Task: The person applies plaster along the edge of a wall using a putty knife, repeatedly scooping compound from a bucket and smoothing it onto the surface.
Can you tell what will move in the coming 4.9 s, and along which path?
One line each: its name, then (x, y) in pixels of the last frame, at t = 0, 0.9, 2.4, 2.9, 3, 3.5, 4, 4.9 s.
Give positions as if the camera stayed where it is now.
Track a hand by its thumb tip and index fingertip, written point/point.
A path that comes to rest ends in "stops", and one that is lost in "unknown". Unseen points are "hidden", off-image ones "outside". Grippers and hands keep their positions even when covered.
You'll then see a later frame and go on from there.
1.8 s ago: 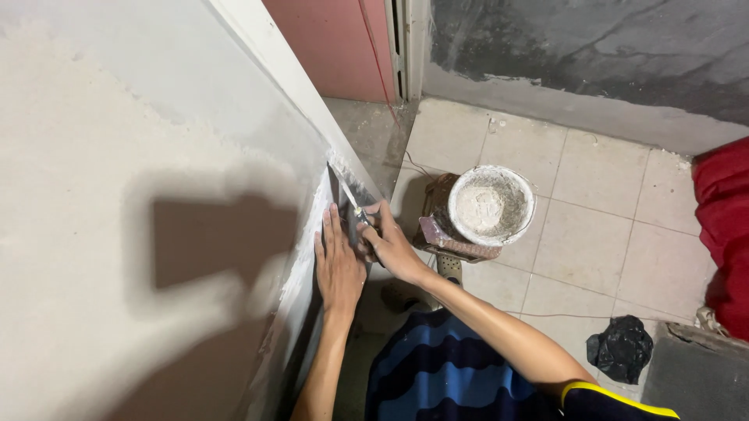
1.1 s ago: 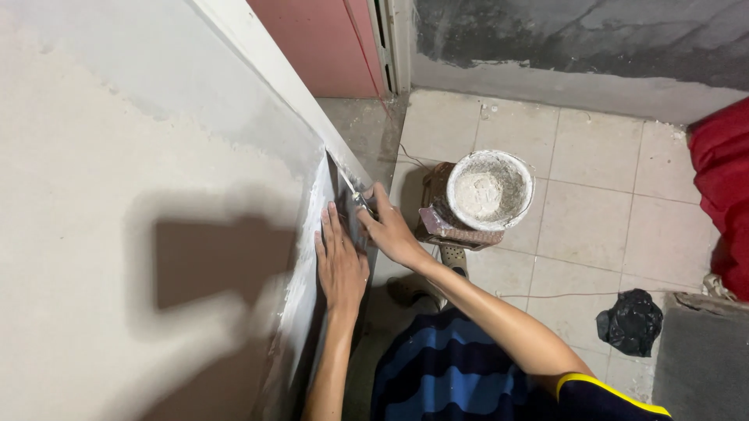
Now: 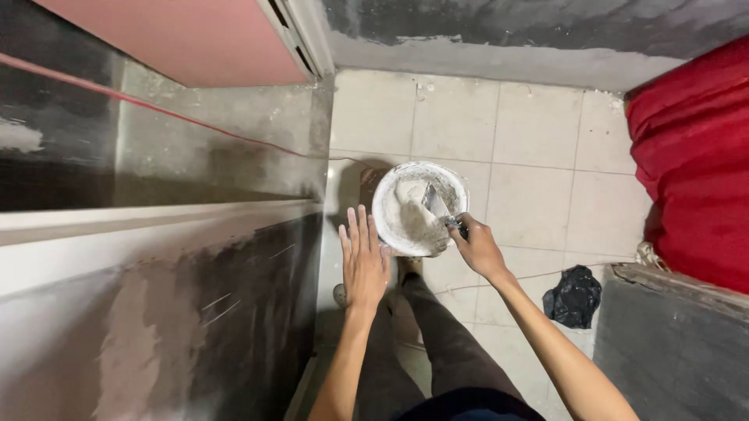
putty knife with black and yellow handle: (446, 218) (421, 225) (382, 259) (266, 284) (260, 283) (238, 295) (231, 290) (249, 282)
left hand: (381, 248)/(366, 213) (404, 240)/(380, 202) (314, 308)/(277, 278) (227, 340)/(164, 323) (232, 339)/(167, 320) (225, 345)/(188, 314) (232, 343)/(184, 313) (233, 347)/(186, 313)
right hand: (451, 226)/(456, 225) (425, 230)/(428, 231) (393, 275)/(390, 272) (274, 302)/(272, 283) (268, 301)/(269, 283) (247, 322)/(249, 296) (235, 317)/(240, 285) (255, 301)/(260, 281)

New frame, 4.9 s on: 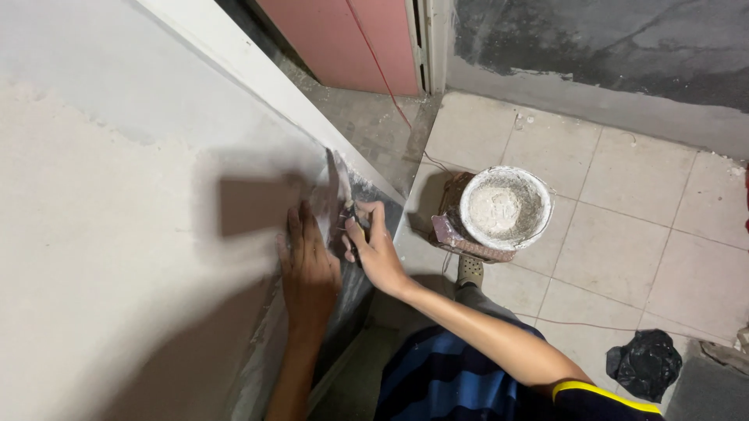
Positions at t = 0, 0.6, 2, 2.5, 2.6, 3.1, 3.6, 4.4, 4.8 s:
putty knife with black and yellow handle: (349, 208) (353, 215) (356, 228) (364, 224) (367, 216) (391, 223) (377, 222) (374, 232) (373, 231)
left hand: (326, 252)/(307, 212) (331, 248)/(312, 210) (326, 259)/(311, 222) (327, 258)/(309, 221) (328, 257)/(311, 220) (346, 255)/(334, 216) (346, 255)/(338, 218) stops
right hand: (350, 222)/(355, 212) (354, 230)/(360, 219) (358, 243)/(364, 230) (366, 242)/(370, 228) (367, 231)/(373, 219) (386, 228)/(389, 233) (386, 219)/(374, 234) (382, 227)/(374, 244) (381, 228)/(372, 245)

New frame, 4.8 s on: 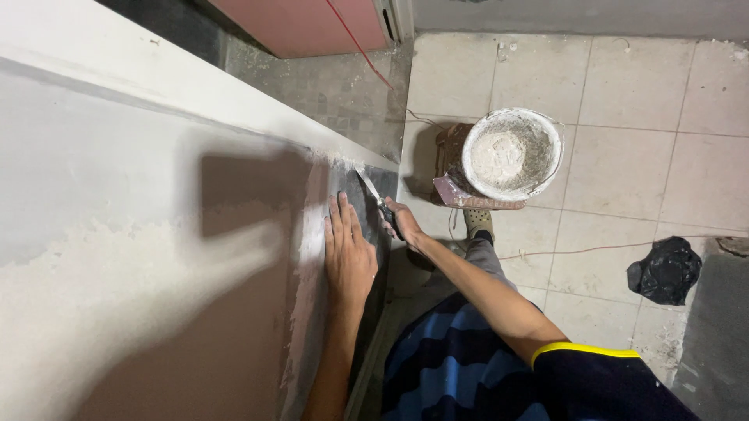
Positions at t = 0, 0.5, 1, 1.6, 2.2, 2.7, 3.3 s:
putty knife with black and yellow handle: (379, 201) (383, 206) (388, 201) (404, 190) (389, 206) (421, 204) (518, 172)
left hand: (361, 242)/(346, 206) (364, 240)/(349, 205) (364, 238)/(349, 203) (364, 239)/(350, 205) (366, 240)/(352, 206) (379, 237)/(362, 199) (447, 207)/(435, 172)
right hand: (387, 196)/(382, 216) (393, 202)/(385, 220) (397, 197)/(391, 217) (404, 206)/(411, 196) (393, 236)/(398, 212) (430, 235)/(436, 205) (522, 181)/(531, 179)

